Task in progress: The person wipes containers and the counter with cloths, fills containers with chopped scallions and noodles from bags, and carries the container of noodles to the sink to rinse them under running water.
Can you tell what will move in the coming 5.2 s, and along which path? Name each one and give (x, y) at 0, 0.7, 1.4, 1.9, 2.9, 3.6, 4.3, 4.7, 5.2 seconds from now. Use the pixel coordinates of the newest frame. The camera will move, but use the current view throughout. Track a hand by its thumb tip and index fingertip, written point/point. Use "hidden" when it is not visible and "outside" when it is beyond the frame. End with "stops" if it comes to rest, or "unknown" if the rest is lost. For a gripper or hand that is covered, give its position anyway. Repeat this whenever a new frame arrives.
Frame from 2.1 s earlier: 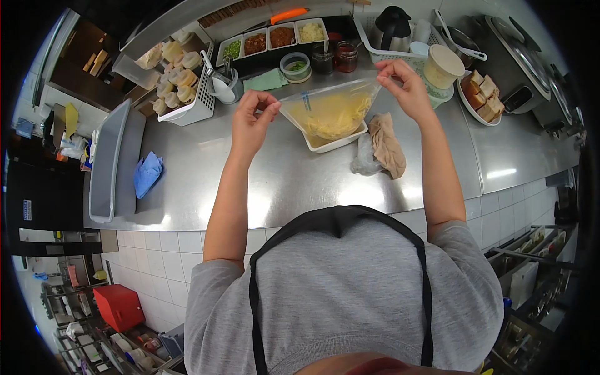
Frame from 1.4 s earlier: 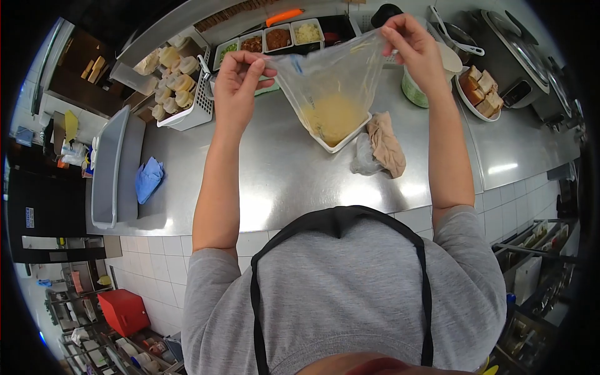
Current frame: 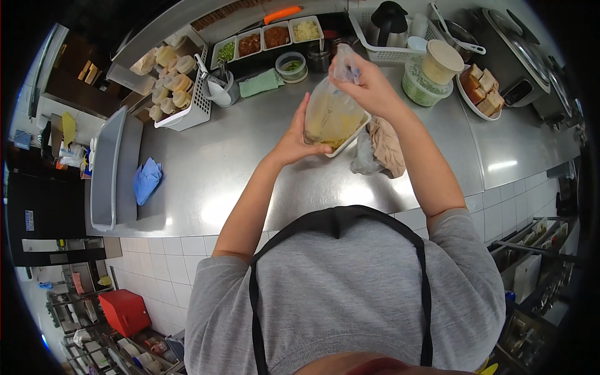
clear zip-top plastic bag: (336, 101) (411, 102) (437, 124) (402, 107) (388, 90) stops
white rectangular container: (341, 134) (339, 127) (324, 145) (320, 150) stops
clump of yellow noodles: (334, 122) (333, 123) (319, 137) (314, 142) (314, 142) (315, 142) (321, 139) (322, 140) (321, 133)
left hand: (331, 154)/(305, 95) (307, 129)/(286, 105) (301, 157)/(289, 138) (297, 158)/(265, 127) (304, 159)/(280, 121) (302, 149)/(302, 126) (314, 145)/(319, 120) (315, 158)/(311, 126) (314, 147)/(305, 118)
right hand: (333, 79)/(332, 68) (444, 118)/(442, 115) (474, 132)/(491, 134) (393, 108)/(397, 98) (335, 107)/(328, 96) (322, 152)/(335, 125) (339, 149)/(344, 115) (331, 152)/(329, 128) (332, 133)/(336, 119)

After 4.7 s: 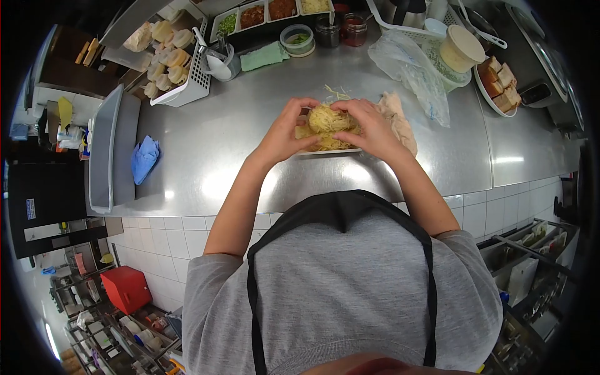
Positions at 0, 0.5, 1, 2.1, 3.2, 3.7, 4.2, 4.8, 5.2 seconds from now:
clump of yellow noodles: (328, 122) (328, 115) (315, 113) (324, 121) (328, 129) (330, 130) (322, 126) (329, 131) (329, 131)
left hand: (319, 140)/(317, 105) (319, 129)/(310, 97) (286, 125)/(277, 100) (314, 128)/(307, 102) (311, 139)/(310, 131) (315, 141)/(316, 124) (305, 120)/(305, 106) (321, 144)/(327, 137) (320, 145)/(325, 139)
right hand: (338, 135)/(337, 109) (340, 116)/(346, 100) (340, 113)/(344, 102) (330, 123)/(333, 107) (347, 128)/(339, 119) (352, 133)/(342, 119) (344, 143)/(341, 137) (363, 92)/(365, 87) (363, 96)/(366, 91)

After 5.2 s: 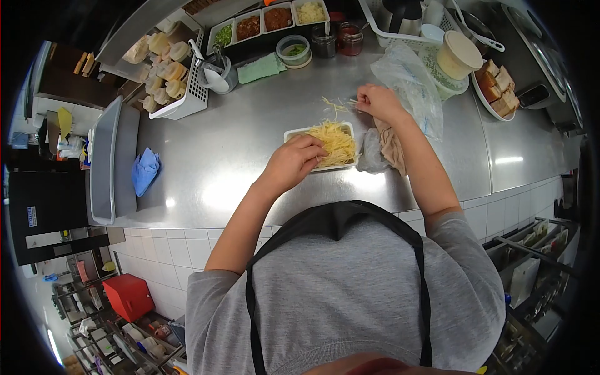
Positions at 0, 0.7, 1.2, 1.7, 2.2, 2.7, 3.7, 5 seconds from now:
left hand: (318, 160)/(323, 155) (317, 163)/(325, 151) (297, 150)/(299, 135) (298, 151)/(304, 145) (297, 148)/(303, 141) (318, 165)/(306, 116) (307, 171)/(276, 100) (301, 142)/(300, 133)
right hand: (360, 108)/(363, 102) (335, 108)/(339, 97) (322, 145)/(322, 139) (339, 101)/(344, 98) (345, 109)/(348, 106) (329, 145)/(332, 131) (327, 127)/(327, 120) (332, 118)/(334, 112)

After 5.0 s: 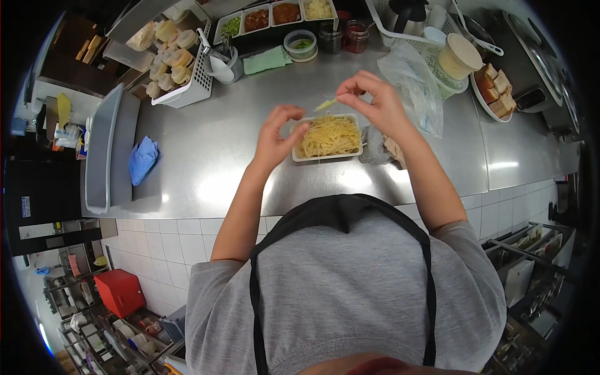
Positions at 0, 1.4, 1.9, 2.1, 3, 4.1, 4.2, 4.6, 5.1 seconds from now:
clump of yellow noodles: (329, 137) (326, 141) (323, 146) (319, 147) (331, 145) stops
left hand: (309, 128)/(308, 120) (316, 125)/(324, 120) (317, 171)/(310, 130) (317, 173)/(308, 126) (325, 158)/(325, 141) (313, 137)/(313, 126) (319, 141)/(319, 133) (308, 144)/(309, 132) (316, 153)/(318, 143)
right hand: (342, 105)/(344, 99) (338, 154)/(335, 124) (336, 163)/(330, 131) (332, 161)/(324, 135) (358, 158)/(356, 144) (341, 135)/(341, 127) (335, 143)/(334, 136) (348, 147)/(346, 137) (345, 151)/(336, 145)

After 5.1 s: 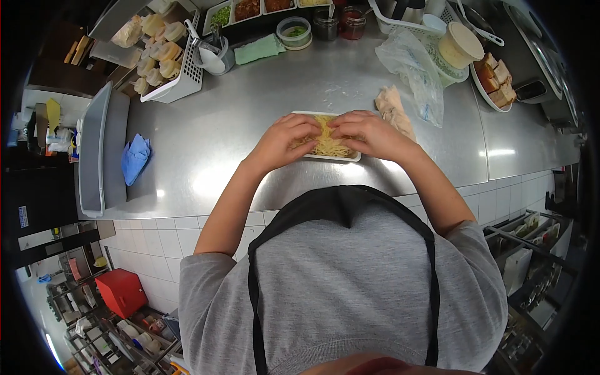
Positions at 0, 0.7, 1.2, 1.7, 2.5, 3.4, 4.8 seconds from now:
clear zip-top plastic bag: (412, 74) (412, 74) (412, 74) (412, 74) (412, 74) (412, 74) (152, 234)
white rectangular container: (325, 136) (325, 136) (325, 136) (325, 136) (287, 123) (247, 121) (247, 121)
clump of yellow noodles: (327, 137) (328, 138) (331, 141) (331, 141) (290, 122) (246, 120) (246, 120)
peach cloth: (395, 112) (395, 112) (395, 112) (395, 112) (395, 112) (404, 137) (346, 84)
small crumpled clear plastic bag: hidden hidden hidden hidden (376, 137) (362, 123) hidden
left hand: (315, 145)/(316, 135) (320, 147)/(324, 126) (323, 144)/(328, 119) (318, 129)/(329, 121) (285, 148)/(285, 88) (341, 116)/(353, 110) (163, 249)/(151, 249)
right hand: (345, 142)/(336, 137) (343, 150)/(331, 129) (348, 138)/(342, 119) (351, 141)/(347, 137) (427, 110)/(427, 106) (407, 140)/(403, 125) (333, 78)/(328, 68)

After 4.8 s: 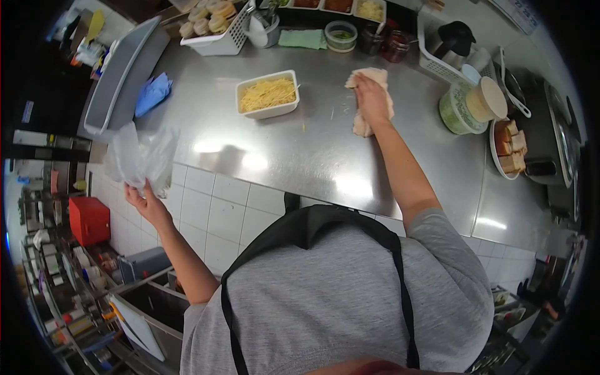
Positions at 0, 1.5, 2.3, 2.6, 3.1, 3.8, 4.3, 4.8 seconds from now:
clear zip-top plastic bag: (142, 157) (239, 214) (191, 234) (164, 243) (128, 228) (113, 252) (85, 228) (77, 226)
white rectangular container: (268, 96) (268, 96) (266, 96) (264, 89) (130, 139) (87, 199) (74, 187) (63, 186)
clump of yellow noodles: (267, 94) (267, 94) (263, 94) (261, 85) (129, 139) (87, 199) (74, 188) (62, 187)
peach cloth: (369, 97) (245, 198) (234, 124) (234, 124) (234, 124) hidden hidden hidden
left hand: (145, 179)/(134, 175) (221, 213)/(225, 200) (178, 243)/(181, 226) (155, 250)/(157, 235) (124, 238)/(123, 225) (110, 261)/(110, 251) (84, 236)/(84, 229) (76, 234)/(77, 229)
right hand: (360, 88)/(359, 77) (211, 187)/(203, 189) (266, 119)/(229, 78) (260, 105)/(233, 68) (127, 146)/(108, 138) (85, 196)/(76, 200) (72, 186)/(67, 188) (61, 185)/(58, 187)

